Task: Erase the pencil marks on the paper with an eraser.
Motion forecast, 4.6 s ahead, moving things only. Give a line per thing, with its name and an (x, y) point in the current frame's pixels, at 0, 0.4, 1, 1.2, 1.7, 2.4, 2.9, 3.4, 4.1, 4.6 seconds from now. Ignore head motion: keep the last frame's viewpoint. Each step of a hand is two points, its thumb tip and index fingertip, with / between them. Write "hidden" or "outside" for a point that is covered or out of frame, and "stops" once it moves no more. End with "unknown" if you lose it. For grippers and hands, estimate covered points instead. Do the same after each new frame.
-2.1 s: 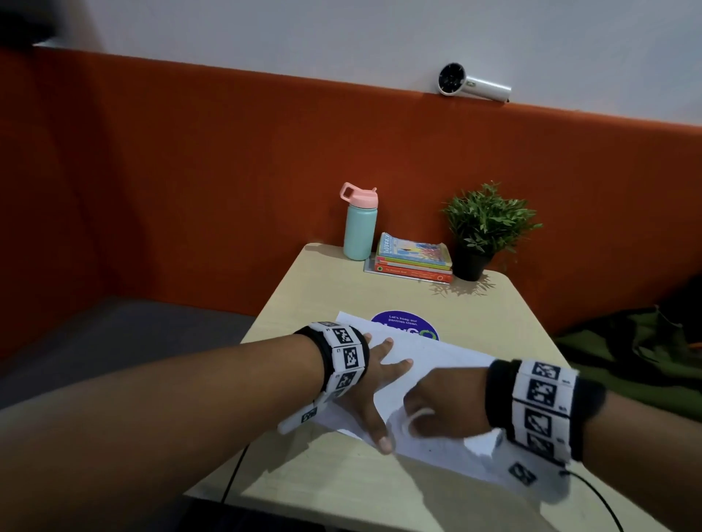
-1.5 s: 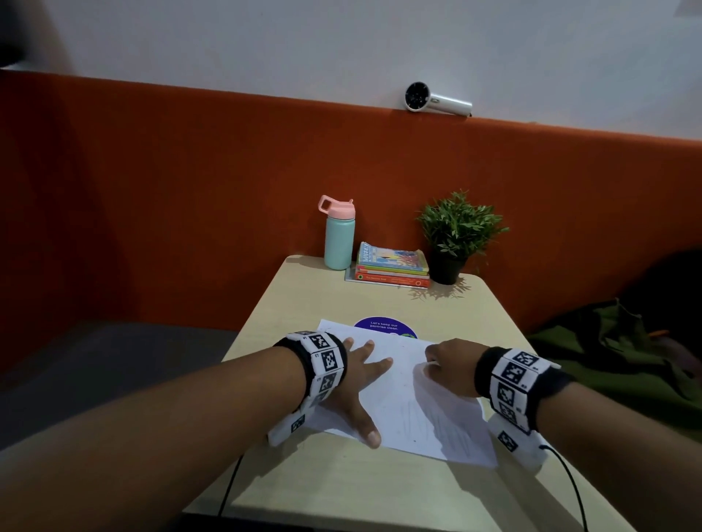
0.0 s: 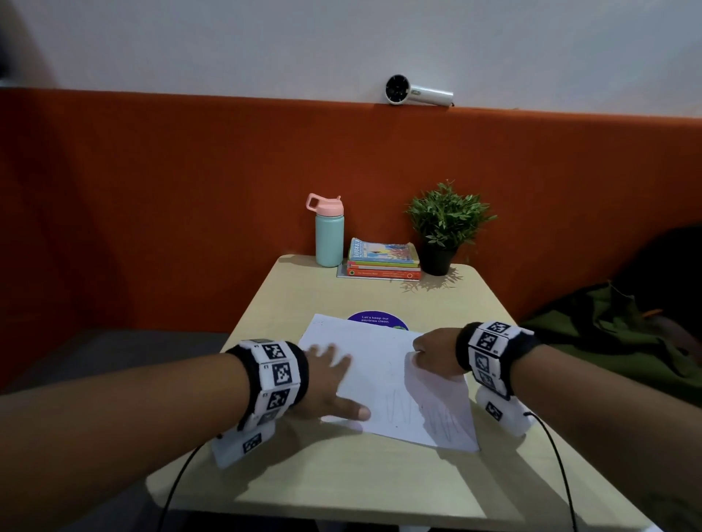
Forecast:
white sheet of paper: (381, 376) (381, 376) (381, 376) (358, 364) (350, 384) (342, 402) stops
white stick eraser: (416, 354) (417, 353) (415, 355) (429, 342) (433, 351) (402, 383) (416, 356) (388, 394) (401, 362) (384, 387)
left hand: (365, 421)/(355, 357) (383, 410)/(372, 349) (375, 414)/(376, 351) (375, 396)/(357, 345) (359, 423)/(362, 350) (385, 413)/(401, 347) (385, 411)/(397, 344) (383, 414)/(395, 355) (368, 410)/(384, 341) (367, 411)/(383, 342)
right hand: (421, 355)/(432, 362) (420, 354)/(433, 364) (415, 354)/(431, 365) (428, 344)/(446, 350) (428, 357)/(436, 359) (403, 385)/(399, 389) (413, 363)/(407, 362) (392, 392)/(385, 395) (395, 363)/(403, 362) (381, 383)/(394, 382)

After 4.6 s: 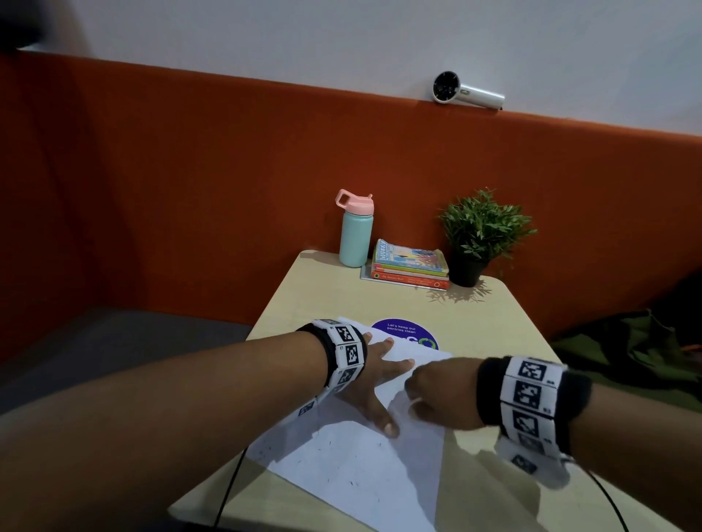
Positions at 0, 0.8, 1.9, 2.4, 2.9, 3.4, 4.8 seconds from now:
white sheet of paper: (365, 415) (365, 415) (365, 415) (365, 415) (365, 415) (341, 404) (356, 360)
white stick eraser: (414, 406) (423, 373) hidden (410, 396) (446, 370) (473, 372) (412, 417)
left hand: (395, 430)/(412, 355) (394, 430)/(414, 355) (392, 431)/(405, 350) (392, 431)/(407, 350) (392, 431)/(407, 350) (356, 424)/(405, 367) (388, 436)/(419, 368)
right hand: (412, 401)/(423, 400) (418, 373)/(424, 375) (396, 378)/(411, 385) (411, 396)/(417, 396) (443, 372)/(453, 372) (469, 374)/(488, 378) (410, 422)/(400, 419)

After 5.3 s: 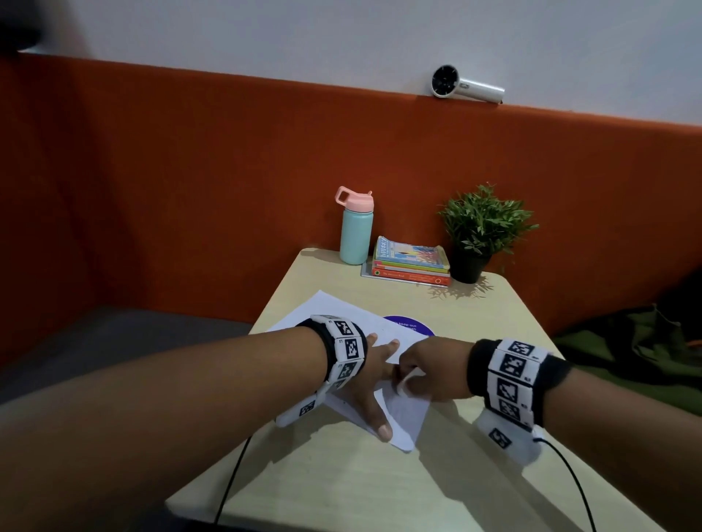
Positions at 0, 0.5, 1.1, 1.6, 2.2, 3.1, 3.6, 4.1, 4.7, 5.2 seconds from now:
white stick eraser: (409, 377) (406, 411) (408, 378) (405, 402) (399, 401) (406, 361) (396, 357) (392, 368) (394, 363) (389, 396)
left hand: (384, 434)/(407, 369) (384, 433)/(410, 355) (379, 416)/(392, 349) (379, 418)/(393, 349) (379, 420)/(393, 348) (374, 424)/(394, 349) (364, 411)/(379, 346) stops
right hand: (402, 389)/(399, 388) (404, 421)/(394, 423) (400, 386)/(401, 388) (398, 414)/(404, 418) (394, 411)/(397, 413) (401, 365)/(397, 361) (398, 365)/(391, 363) (389, 380)/(385, 376) (388, 377)/(385, 371) (387, 402)/(383, 399)

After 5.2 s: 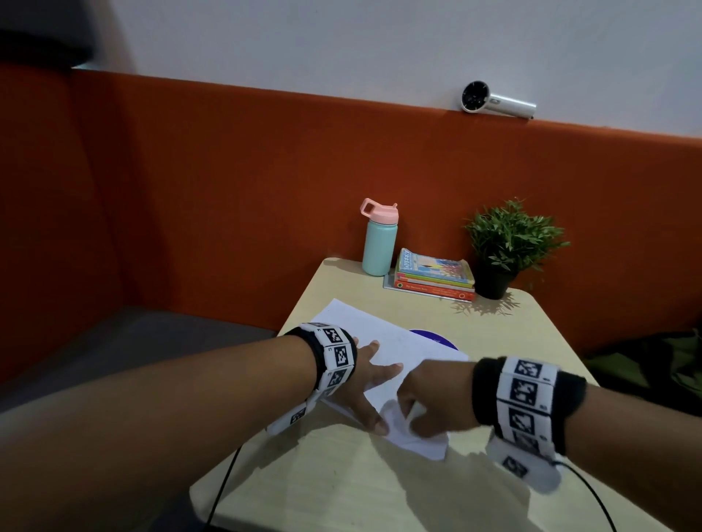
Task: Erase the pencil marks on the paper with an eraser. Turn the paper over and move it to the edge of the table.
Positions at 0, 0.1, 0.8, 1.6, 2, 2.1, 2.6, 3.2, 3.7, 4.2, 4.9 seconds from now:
white sheet of paper: (382, 370) (382, 370) (382, 370) (382, 370) (382, 370) (382, 370) (382, 370) (382, 370) (421, 394) (408, 400) (461, 350)
white stick eraser: (415, 414) (417, 415) (404, 410) (404, 396) (410, 373) (409, 373) (401, 417) (462, 390) (558, 428) (554, 425) (561, 431)
left hand: (385, 429)/(402, 357) (384, 428)/(401, 356) (385, 433)/(403, 361) (383, 435)/(404, 361) (382, 436)/(405, 362) (382, 435)/(404, 359) (381, 434)/(401, 357) (390, 435)/(403, 357) (411, 378)/(395, 320) (367, 369)/(357, 338) (387, 297)/(367, 276)
right hand: (412, 419)/(408, 416) (411, 425)/(409, 420) (404, 412)/(405, 415) (398, 406)/(396, 406) (402, 380)/(408, 380) (404, 376)/(418, 380) (402, 414)/(413, 416) (462, 393)/(479, 403) (549, 407)/(567, 419) (539, 399)/(558, 414) (554, 330)/(543, 315)

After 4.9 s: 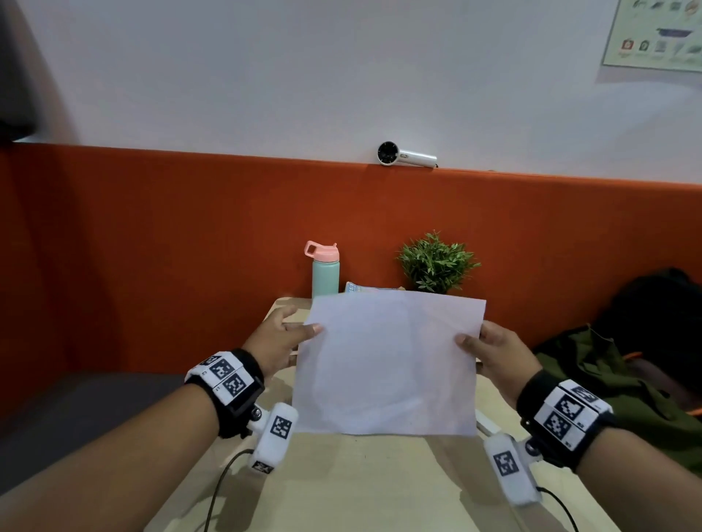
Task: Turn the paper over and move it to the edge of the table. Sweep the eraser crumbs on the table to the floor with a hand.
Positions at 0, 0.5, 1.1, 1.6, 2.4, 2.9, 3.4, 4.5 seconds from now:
white sheet of paper: (389, 363) (381, 369) (374, 378) (377, 352) (374, 344) stops
white stick eraser: (487, 424) (487, 424) (487, 424) (487, 424) (422, 345) stops
dark eraser crumbs: hidden hidden hidden (353, 435) (353, 435) (353, 435) (334, 430) (314, 428)
left hand: (323, 325)/(306, 310) (312, 352)/(320, 347) (301, 366)/(296, 348) (326, 352)/(320, 333) (326, 354)/(330, 351) (338, 352)/(342, 332) (332, 348)/(341, 333) (321, 347)/(329, 334)
right hand: (457, 336)/(449, 325) (452, 351)/(443, 336) (449, 360)/(453, 345) (453, 357)/(454, 344) (423, 347)/(421, 336) (392, 410)/(391, 379) (380, 423)/(370, 391) (320, 415)/(319, 366)

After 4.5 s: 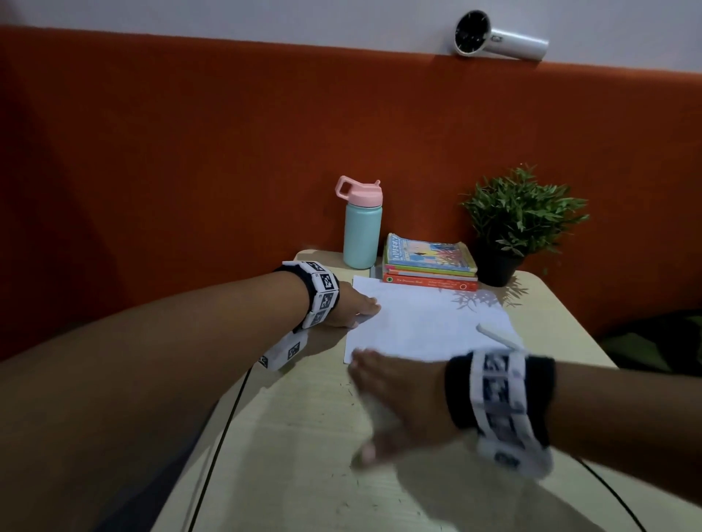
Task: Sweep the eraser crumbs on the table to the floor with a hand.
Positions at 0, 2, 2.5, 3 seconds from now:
dark eraser crumbs: (356, 461) hidden hidden (369, 450)

